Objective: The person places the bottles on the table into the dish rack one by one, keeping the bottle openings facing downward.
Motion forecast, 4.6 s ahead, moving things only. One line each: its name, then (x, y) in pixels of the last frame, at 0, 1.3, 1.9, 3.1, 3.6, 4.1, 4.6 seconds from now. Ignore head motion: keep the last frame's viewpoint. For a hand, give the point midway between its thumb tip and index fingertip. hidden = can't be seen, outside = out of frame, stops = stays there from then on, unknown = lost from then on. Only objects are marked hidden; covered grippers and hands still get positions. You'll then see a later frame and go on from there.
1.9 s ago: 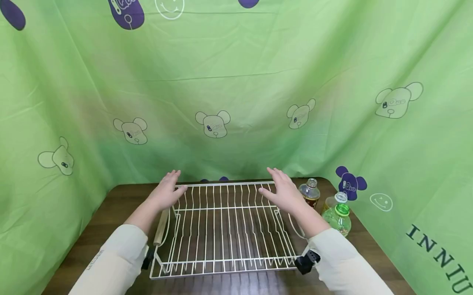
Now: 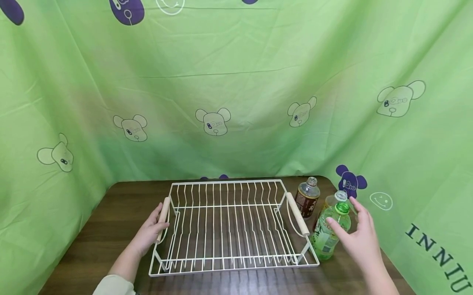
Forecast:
green plastic bottle: (329, 232) (327, 230) (327, 224) (288, 183) (268, 188) (262, 197) (253, 204)
right hand: (354, 207) (349, 221) (348, 214) (312, 170) (281, 176) (266, 182) (255, 188)

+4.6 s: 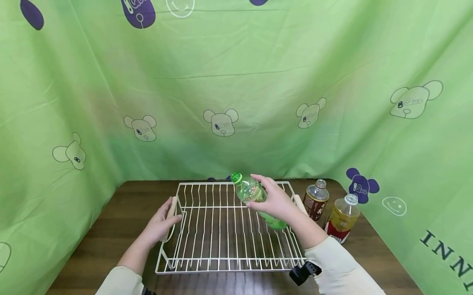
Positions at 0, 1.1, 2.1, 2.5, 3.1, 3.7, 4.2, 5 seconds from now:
green plastic bottle: (259, 202) (242, 214) (242, 215) (235, 211) (223, 199) (218, 191) (221, 189) (232, 194)
left hand: (188, 206) (237, 205) (238, 210) (232, 207) (214, 202) (207, 199) (211, 202) (229, 214)
right hand: (262, 189) (243, 207) (241, 207) (245, 200) (261, 189) (266, 191) (265, 189) (267, 182)

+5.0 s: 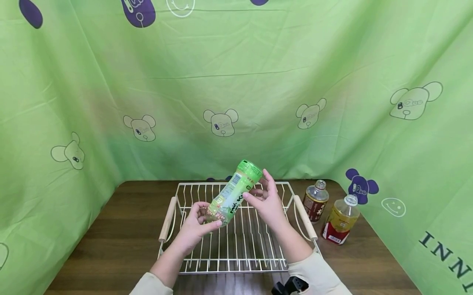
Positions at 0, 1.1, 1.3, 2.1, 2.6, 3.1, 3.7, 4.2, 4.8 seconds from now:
green plastic bottle: (232, 194) (236, 191) (234, 190) (211, 186) (204, 194) (203, 198) stops
left hand: (229, 215) (230, 213) (212, 204) (185, 205) stops
right hand: (267, 182) (265, 179) (263, 174) (234, 168) (223, 174) (221, 177) stops

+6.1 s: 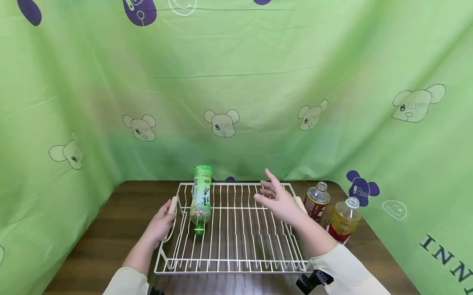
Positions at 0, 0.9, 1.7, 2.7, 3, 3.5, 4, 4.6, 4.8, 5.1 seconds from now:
bottle with yellow and red label: (343, 222) (343, 222) (341, 223) (344, 222) (344, 219) (340, 211) (332, 199) (307, 189) (293, 190) (281, 193)
right hand: (274, 181) (374, 206) (367, 219) (362, 216) (363, 212) (358, 204) (349, 193) (322, 181) (307, 183) (294, 186)

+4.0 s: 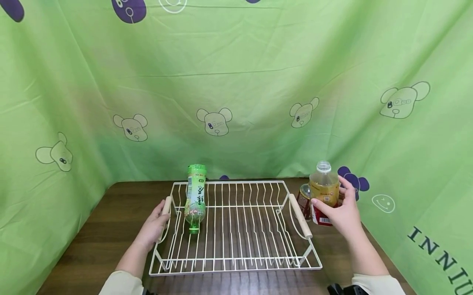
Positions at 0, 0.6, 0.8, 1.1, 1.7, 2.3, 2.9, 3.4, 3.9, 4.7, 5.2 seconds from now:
bottle with yellow and red label: (324, 194) (300, 186) (286, 186) (275, 190) (257, 197) (248, 202) (240, 210) (238, 215) (238, 216) (231, 209) (223, 196)
left hand: (178, 207) (179, 207) (179, 207) (179, 207) (178, 206) (190, 187) (232, 197) (241, 208) (242, 214) (232, 207) (222, 198)
right hand: (340, 188) (314, 177) (300, 179) (287, 183) (268, 192) (259, 199) (250, 208) (246, 215) (246, 216) (254, 198) (259, 194)

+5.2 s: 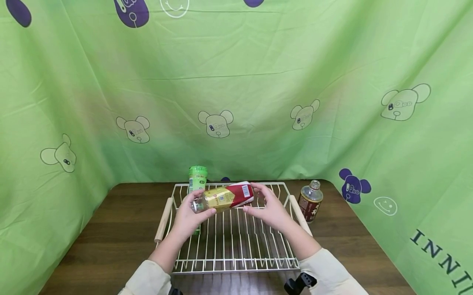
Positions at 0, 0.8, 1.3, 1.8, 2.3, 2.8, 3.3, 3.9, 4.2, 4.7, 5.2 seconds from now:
bottle with yellow and red label: (224, 197) (224, 190) (231, 191) (234, 195) (235, 193) (234, 192) (231, 193) (227, 200) stops
left hand: (222, 200) (221, 197) (231, 205) (238, 210) (235, 209) (200, 199) (180, 205) stops
right hand: (260, 195) (260, 192) (261, 186) (260, 186) (260, 184) (256, 178) (249, 178) (244, 184) stops

